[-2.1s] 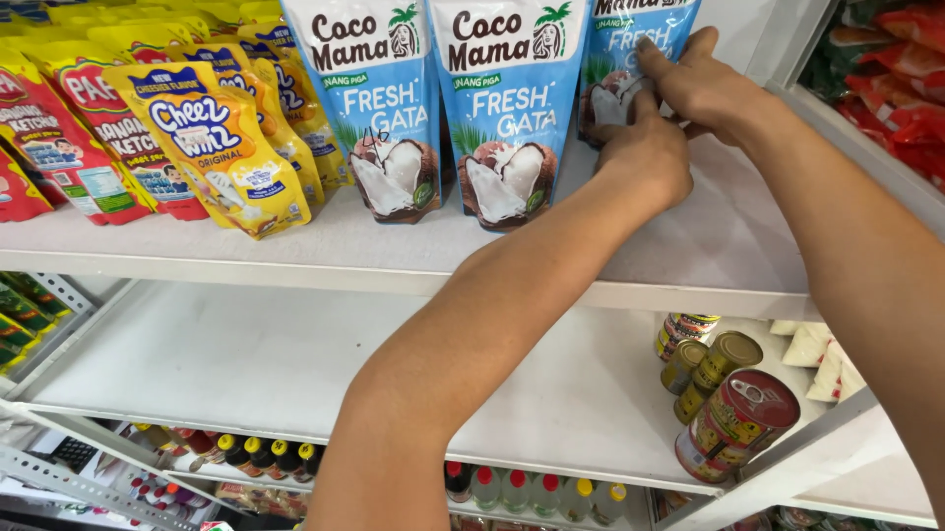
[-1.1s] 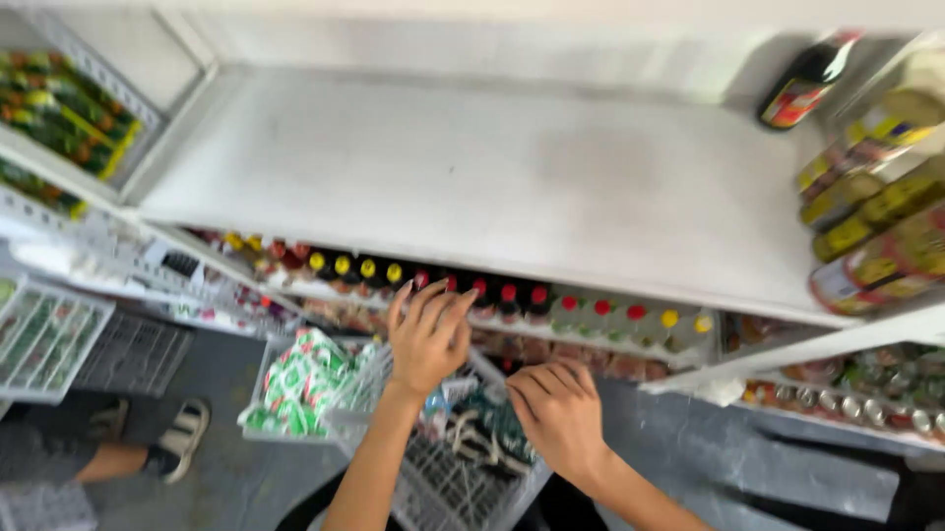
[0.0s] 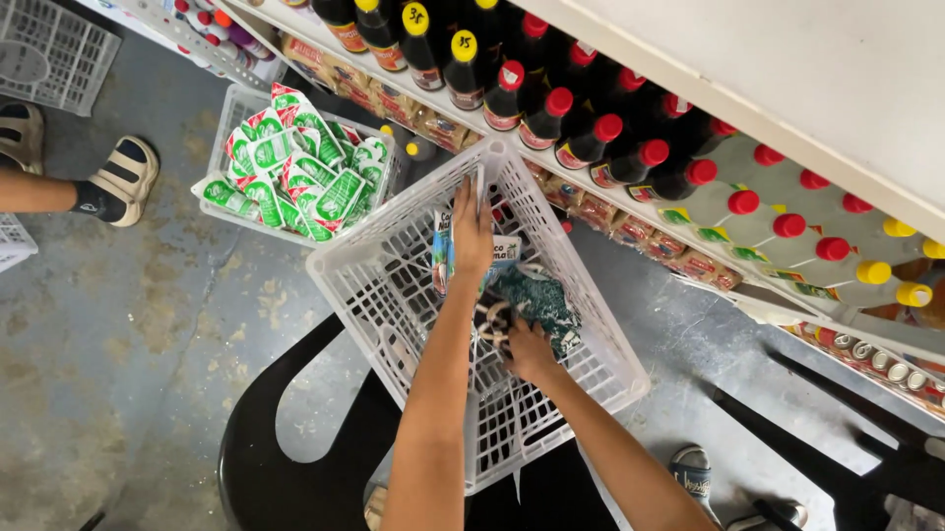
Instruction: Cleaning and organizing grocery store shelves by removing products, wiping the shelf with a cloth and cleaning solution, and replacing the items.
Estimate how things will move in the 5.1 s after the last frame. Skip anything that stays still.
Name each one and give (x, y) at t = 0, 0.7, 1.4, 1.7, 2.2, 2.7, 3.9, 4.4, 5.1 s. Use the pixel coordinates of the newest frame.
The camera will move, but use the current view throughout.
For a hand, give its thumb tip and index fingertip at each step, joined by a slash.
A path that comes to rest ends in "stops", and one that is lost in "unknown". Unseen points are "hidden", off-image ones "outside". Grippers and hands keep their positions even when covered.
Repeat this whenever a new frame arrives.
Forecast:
patterned teal and black cloth: (529, 310) (582, 453) (649, 526) outside outside outside outside outside hidden
blue Coco Mama pouch: (481, 207) (516, 409) outside outside outside outside outside outside outside
left hand: (484, 202)/(471, 174) (506, 433)/(539, 391) outside outside outside outside outside outside outside
right hand: (509, 365)/(508, 333) (551, 524)/(540, 475) (695, 447)/(659, 401) outside/(732, 527) outside outside outside outside unknown

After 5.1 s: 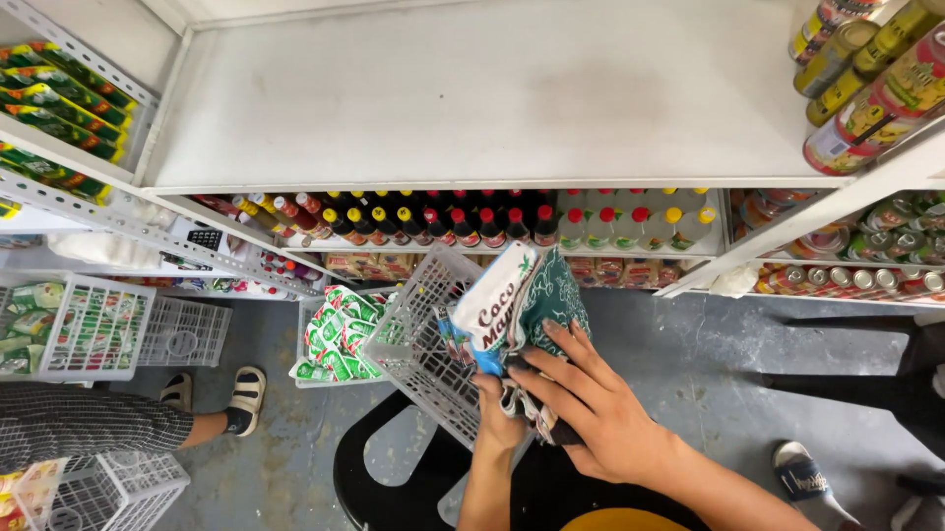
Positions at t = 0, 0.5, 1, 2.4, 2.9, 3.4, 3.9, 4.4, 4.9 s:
patterned teal and black cloth: (549, 332) (529, 394) hidden hidden hidden hidden hidden hidden hidden
blue Coco Mama pouch: (495, 310) (450, 340) (493, 351) hidden outside outside outside outside outside
left hand: (469, 378)/(512, 334) (419, 392)/(444, 342) (449, 390)/(480, 341) unknown
right hand: (556, 431)/(520, 369) (540, 437)/(521, 401) (564, 378)/(523, 324) outside outside outside outside outside outside

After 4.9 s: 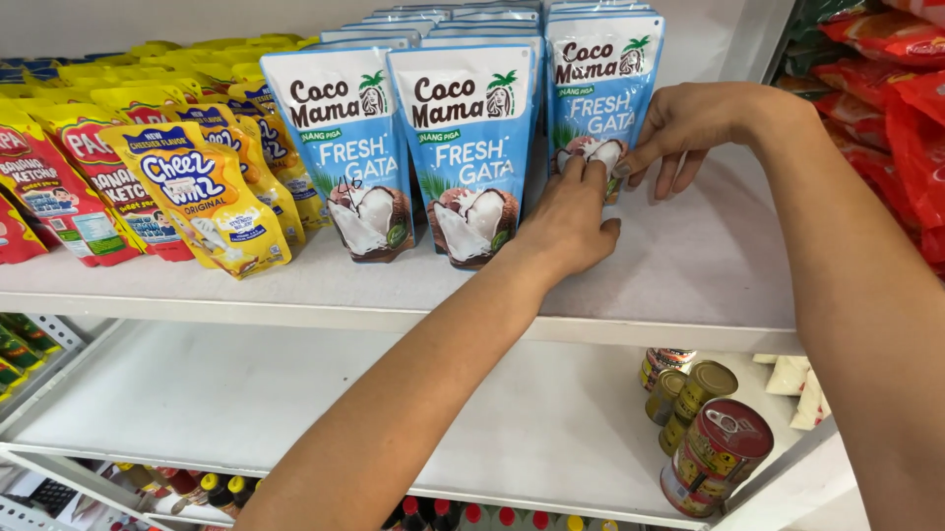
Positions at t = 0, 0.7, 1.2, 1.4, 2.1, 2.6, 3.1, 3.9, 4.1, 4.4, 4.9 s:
blue Coco Mama pouch: (600, 100) (583, 169) hidden hidden hidden hidden hidden hidden hidden hidden hidden
left hand: (614, 227)/(597, 179) (657, 234)/(653, 220) outside outside outside outside outside outside outside outside outside
right hand: (619, 169)/(631, 178) (563, 328)/(597, 333) outside outside outside outside outside outside outside outside outside

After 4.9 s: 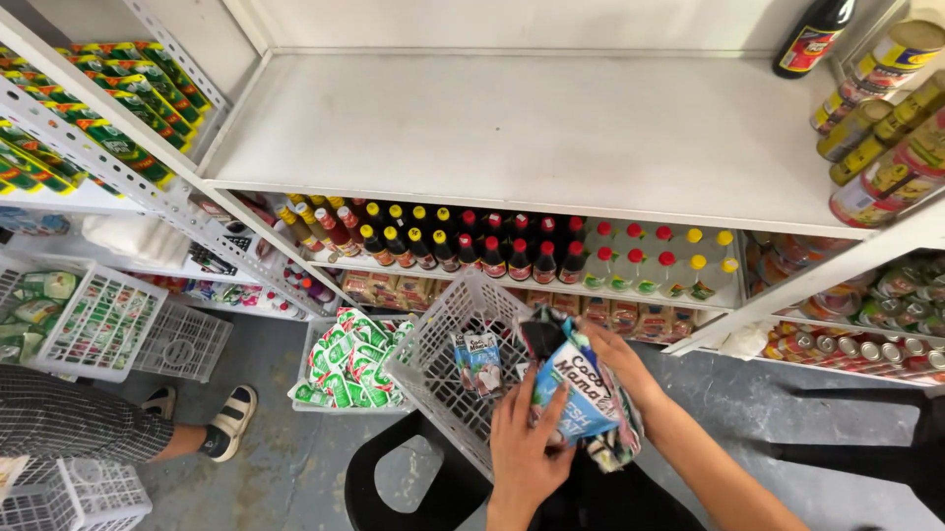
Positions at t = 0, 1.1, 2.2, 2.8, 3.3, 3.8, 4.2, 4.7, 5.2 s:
patterned teal and black cloth: (608, 420) (527, 380) (551, 434) (525, 389) stops
blue Coco Mama pouch: (576, 391) (485, 357) (516, 317) (710, 166) outside outside outside outside outside
left hand: (564, 439)/(559, 383) (513, 428)/(526, 391) (558, 337)/(503, 300) (757, 275)/(675, 171) outside outside outside outside outside
right hand: (586, 332)/(565, 328) (536, 428)/(511, 384) (563, 398)/(556, 369) (743, 230)/(750, 196) outside outside outside outside outside

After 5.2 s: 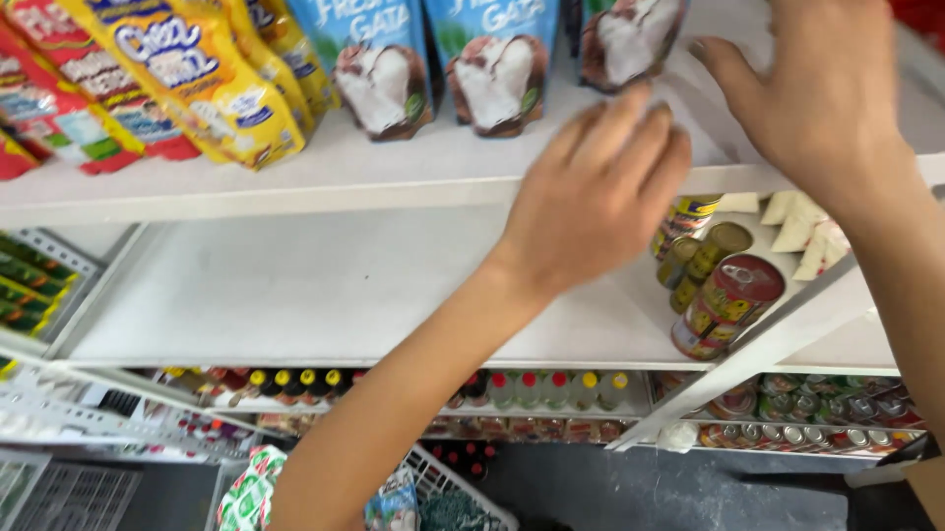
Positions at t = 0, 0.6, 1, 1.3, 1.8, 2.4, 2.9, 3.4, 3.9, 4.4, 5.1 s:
patterned teal and black cloth: (458, 513) (458, 513) (458, 513) (458, 513) (448, 511) (443, 519) outside (380, 530) outside outside outside
blue Coco Mama pouch: hidden hidden hidden hidden hidden outside hidden hidden hidden outside (327, 526)
left hand: (662, 165)/(665, 126) (342, 410)/(340, 397) (352, 503)/(351, 497) outside outside outside outside/(406, 516) (412, 520)/(439, 499) outside/(377, 501) outside outside/(281, 518)
right hand: (715, 56)/(748, 7) (412, 429)/(400, 397) (420, 500)/(420, 482) outside outside/(458, 479) (444, 516)/(454, 526) outside (390, 510)/(401, 450) (378, 515)/(374, 482) outside (453, 513)/(429, 508)

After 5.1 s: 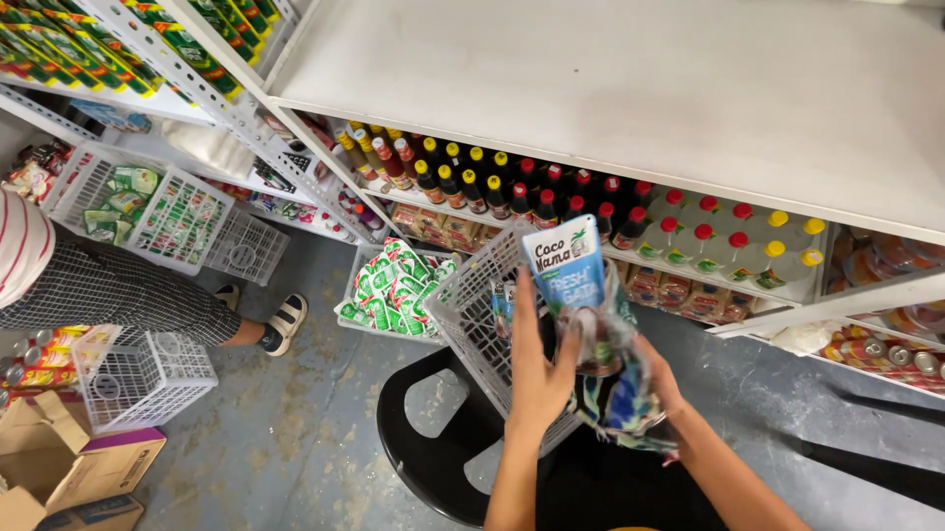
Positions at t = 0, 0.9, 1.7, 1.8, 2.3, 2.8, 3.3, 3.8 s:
patterned teal and black cloth: (620, 383) (525, 375) (515, 350) (514, 347) (509, 334) stops
blue Coco Mama pouch: (573, 288) (498, 302) (480, 339) (490, 338) (606, 305) outside hidden outside
left hand: (575, 323)/(522, 272) (505, 360)/(525, 345) (450, 348)/(476, 326) (464, 346)/(486, 323) (622, 356)/(591, 289) (813, 259)/(797, 189) unknown
right hand: (631, 334)/(597, 328) (521, 366)/(511, 318) (536, 365)/(524, 322) (540, 356)/(528, 321) (612, 313)/(608, 306) outside unknown

